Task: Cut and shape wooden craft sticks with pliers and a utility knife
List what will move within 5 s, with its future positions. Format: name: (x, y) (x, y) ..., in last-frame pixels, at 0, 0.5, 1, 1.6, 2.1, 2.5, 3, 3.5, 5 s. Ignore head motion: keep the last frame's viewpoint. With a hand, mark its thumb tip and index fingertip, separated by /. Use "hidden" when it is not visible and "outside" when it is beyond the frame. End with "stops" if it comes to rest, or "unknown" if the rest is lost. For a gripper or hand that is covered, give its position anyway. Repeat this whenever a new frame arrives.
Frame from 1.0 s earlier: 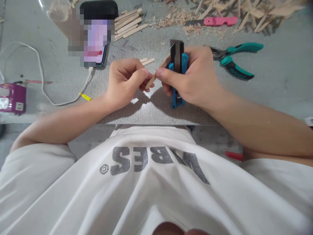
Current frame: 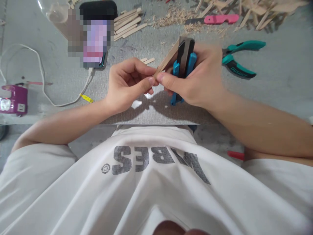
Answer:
blue and black utility knife: (182, 69) (176, 67) (179, 70) (179, 89) (177, 95) (178, 99) (187, 107) (195, 101) (177, 98)
wooden craft stick: (165, 61) (162, 57) (163, 58) (159, 52) (161, 57) (160, 60) (165, 60) (162, 58) (164, 62)
left hand: (160, 77)/(147, 77) (162, 71)/(149, 77) (163, 74)/(156, 81) (160, 68)/(155, 75) (159, 73)/(155, 83) (156, 79)/(152, 92) (161, 81)/(156, 91) (164, 76)/(155, 83) (154, 81)/(155, 90)
right hand: (154, 76)/(161, 78) (159, 66)/(160, 70) (153, 66)/(165, 67) (162, 64)/(164, 76) (159, 74)/(162, 83) (153, 74)/(160, 87) (153, 75)/(169, 91) (156, 76)/(176, 97) (153, 71)/(161, 92)

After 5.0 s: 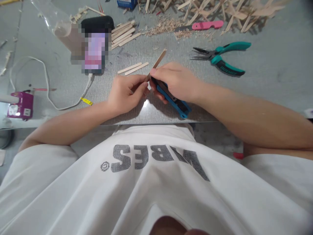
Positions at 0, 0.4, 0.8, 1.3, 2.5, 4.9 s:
blue and black utility knife: (170, 97) (177, 91) (172, 88) (176, 86) (195, 98) hidden
wooden craft stick: (156, 66) (149, 62) (151, 63) (149, 63) (162, 105) (159, 105)
left hand: (148, 83)/(150, 91) (147, 77)/(148, 80) (153, 75)/(149, 81) (149, 76)/(149, 82) (149, 129)/(165, 108) (155, 113)/(165, 106)
right hand: (146, 74)/(154, 92) (154, 64)/(159, 81) (150, 73)/(158, 80) (149, 68)/(163, 80) (169, 96)/(175, 100) unknown

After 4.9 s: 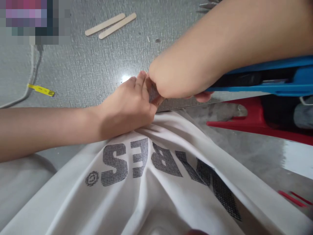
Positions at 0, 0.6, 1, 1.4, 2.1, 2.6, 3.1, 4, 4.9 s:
blue and black utility knife: hidden (234, 83) (228, 93) (230, 104) (234, 113) (208, 94) (202, 94) (203, 94) (231, 95)
left hand: (149, 98)/(159, 87) (146, 105)/(165, 90) (151, 113)/(164, 91) (151, 117)/(168, 95) (143, 119)/(150, 108) (140, 113)/(149, 105) (140, 110)/(151, 102) (139, 109)/(144, 108) (139, 112)/(145, 110)

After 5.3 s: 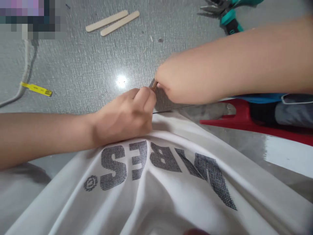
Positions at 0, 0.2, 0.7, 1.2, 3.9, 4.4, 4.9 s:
blue and black utility knife: (242, 99) (236, 100) (171, 78) (164, 88) hidden (212, 94) (185, 82)
wooden craft stick: (153, 87) (155, 89) (157, 87) (155, 89) (155, 94) (156, 28) (146, 10)
left hand: (141, 110)/(142, 112) (145, 111)/(143, 112) (149, 101)/(144, 104) (154, 91)/(142, 92) (148, 107)/(163, 93) (161, 69)/(137, 73) (160, 47)/(141, 60)
right hand: (157, 86)/(172, 96) (157, 89)/(173, 97) (162, 82)/(177, 90) (158, 94)/(172, 100) unknown

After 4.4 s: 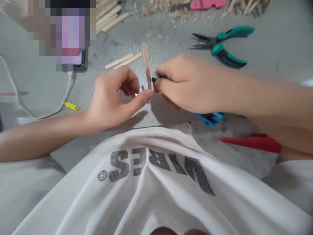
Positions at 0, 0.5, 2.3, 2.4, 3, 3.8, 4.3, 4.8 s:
blue and black utility knife: (198, 111) (175, 101) (167, 112) (167, 112) (174, 110) (169, 102) (171, 101) (168, 105)
wooden craft stick: (147, 69) (141, 59) (140, 68) (140, 68) (144, 69) (142, 69) (143, 70) (141, 65)
left hand: (153, 93)/(136, 95) (153, 79)/(140, 86) (139, 86)/(138, 91) (140, 85)/(138, 91) (141, 84)/(138, 91) (147, 82)/(138, 91) (146, 88)/(140, 91) (143, 81)/(139, 88)
right hand: (154, 85)/(164, 97) (141, 82)/(153, 95) (140, 84)/(148, 96) (141, 83)/(148, 95) (140, 86)/(147, 96) (138, 86)/(149, 97) (138, 84)/(149, 93) (135, 86)/(148, 94)

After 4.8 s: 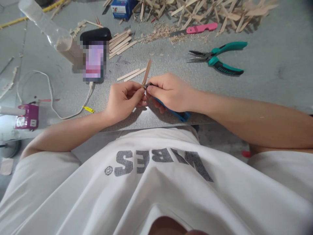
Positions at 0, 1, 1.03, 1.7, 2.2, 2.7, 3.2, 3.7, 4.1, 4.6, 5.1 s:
blue and black utility knife: (170, 108) (183, 103) (184, 102) (167, 105) (167, 108) (168, 114) (167, 113) (175, 115) (173, 112) (173, 110) (173, 107)
left hand: (148, 89)/(145, 94) (142, 92)/(143, 96) (142, 91)/(142, 95) (148, 87)/(143, 91) (149, 90)/(145, 94) (144, 93)/(145, 99) (144, 93)/(145, 99) (144, 95)/(144, 101) (147, 93)/(146, 99) (146, 92)/(146, 99) (153, 91)/(148, 98)
right hand: (141, 93)/(152, 99) (149, 87)/(161, 98) (149, 85)/(161, 96) (148, 87)/(155, 97) (146, 88)/(150, 98) (147, 91)/(153, 102) (146, 91)/(153, 104) (143, 90)/(154, 104) (144, 88)/(155, 104) (142, 87)/(154, 101) (143, 88)/(152, 98)

